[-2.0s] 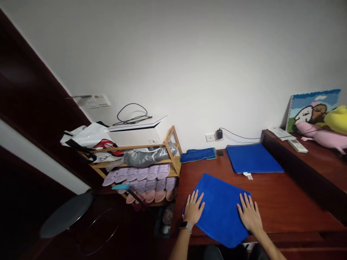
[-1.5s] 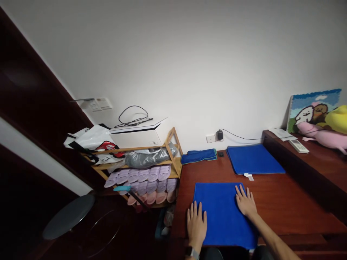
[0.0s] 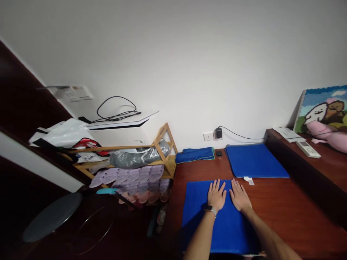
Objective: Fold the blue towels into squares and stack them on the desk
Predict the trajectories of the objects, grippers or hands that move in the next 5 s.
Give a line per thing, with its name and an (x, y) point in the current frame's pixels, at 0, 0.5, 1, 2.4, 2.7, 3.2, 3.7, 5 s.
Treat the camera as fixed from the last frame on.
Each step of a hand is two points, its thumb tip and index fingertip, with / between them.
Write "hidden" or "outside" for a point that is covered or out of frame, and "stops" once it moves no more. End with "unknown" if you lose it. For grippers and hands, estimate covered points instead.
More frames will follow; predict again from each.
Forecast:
left hand: (225, 190)/(224, 181) (196, 191)/(193, 182) (198, 190)/(196, 181) (197, 190)/(195, 181) (229, 193)/(227, 183) (191, 195)/(189, 185) (191, 195)/(189, 185) (194, 205)/(192, 194)
right hand: (230, 190)/(232, 181) (230, 190)/(232, 180) (229, 190)/(231, 180) (230, 191)/(231, 181) (231, 191)/(231, 182) (230, 191)/(232, 181) (232, 201)/(233, 190) (233, 204)/(235, 193)

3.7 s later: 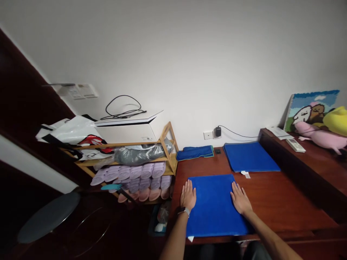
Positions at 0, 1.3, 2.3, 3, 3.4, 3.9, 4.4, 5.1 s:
left hand: (193, 189)/(191, 180) (196, 198)/(194, 188) (197, 209)/(194, 198) (230, 211)/(228, 198) (192, 213)/(190, 201) (192, 215)/(190, 201) (226, 201)/(223, 189) (194, 202)/(192, 190)
right hand: (231, 193)/(232, 184) (232, 196)/(233, 187) (235, 203)/(236, 193) (236, 208)/(236, 197) (236, 209)/(236, 198) (233, 201)/(235, 191) (234, 200)/(234, 190) (230, 191)/(232, 183)

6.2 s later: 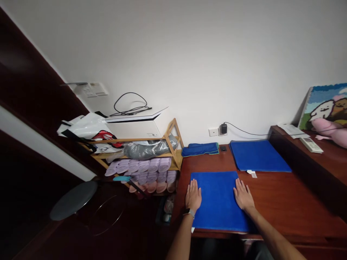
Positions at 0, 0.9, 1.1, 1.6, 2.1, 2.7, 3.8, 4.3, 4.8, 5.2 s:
folded blue towel with white tag: (219, 200) (215, 201) (219, 201) (219, 202) (217, 201) (216, 202) (245, 240) outside (267, 153) (262, 137)
left hand: (198, 188)/(196, 180) (231, 183)/(231, 173) (220, 180)/(219, 172) (198, 179)/(196, 171) (197, 179)/(196, 171) (186, 217)/(193, 210) (196, 231)/(199, 230) (222, 229)/(220, 226) (237, 134)/(234, 134) (239, 142)/(239, 142)
right hand: (235, 188)/(236, 180) (233, 182)/(233, 174) (233, 181)/(233, 173) (232, 180)/(233, 172) (230, 179)/(232, 171) (236, 192)/(232, 185) (323, 250)/(298, 230) unknown

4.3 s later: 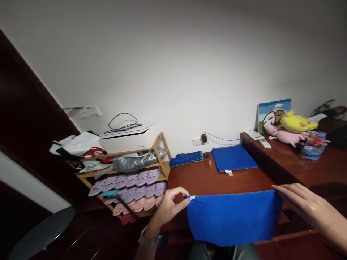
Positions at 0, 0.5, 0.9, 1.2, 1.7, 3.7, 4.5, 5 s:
folded blue towel with white tag: (236, 218) (233, 152) (231, 142) (232, 156) (233, 159) stops
blue towel with green trim: (189, 157) (189, 157) (189, 157) (189, 157) (189, 157) (189, 157) (189, 157) (198, 186)
left hand: (191, 198)/(190, 198) (209, 140)/(207, 140) (214, 147)/(214, 146) (218, 169)/(220, 168) (201, 187)/(204, 182) (178, 200)/(179, 191) stops

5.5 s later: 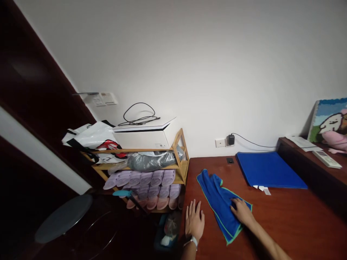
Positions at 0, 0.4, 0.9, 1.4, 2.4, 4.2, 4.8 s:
blue towel with green trim: (224, 204) (207, 164) (215, 157) stops
blue towel with green trim: (199, 166) (199, 166) (206, 174) (213, 184) outside hidden (301, 259)
right hand: (233, 206)/(230, 200) (215, 160)/(213, 158) (222, 175)/(221, 174) (226, 204)/(221, 202) outside/(245, 247) unknown

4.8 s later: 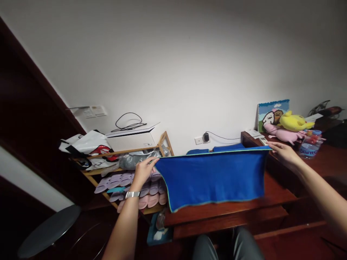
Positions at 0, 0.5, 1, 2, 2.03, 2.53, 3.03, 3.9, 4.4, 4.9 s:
blue towel with green trim: (214, 178) (216, 186) (218, 200) (215, 197) (216, 197) (218, 197) (216, 196) (212, 194) (212, 195) (219, 191)
left hand: (159, 160)/(159, 160) (170, 210)/(167, 209) (178, 232)/(176, 232) (182, 186)/(180, 181) (181, 186)/(180, 180) (187, 183)/(186, 177) (187, 183)/(186, 177) unknown
right hand: (267, 144)/(266, 144) (269, 190)/(268, 187) (271, 211)/(269, 210) (238, 178)/(239, 173) (238, 179)/(239, 173) (228, 176)/(227, 171) (239, 175)/(239, 169) (244, 167)/(244, 166) (245, 167)/(243, 168) (245, 160)/(242, 160)

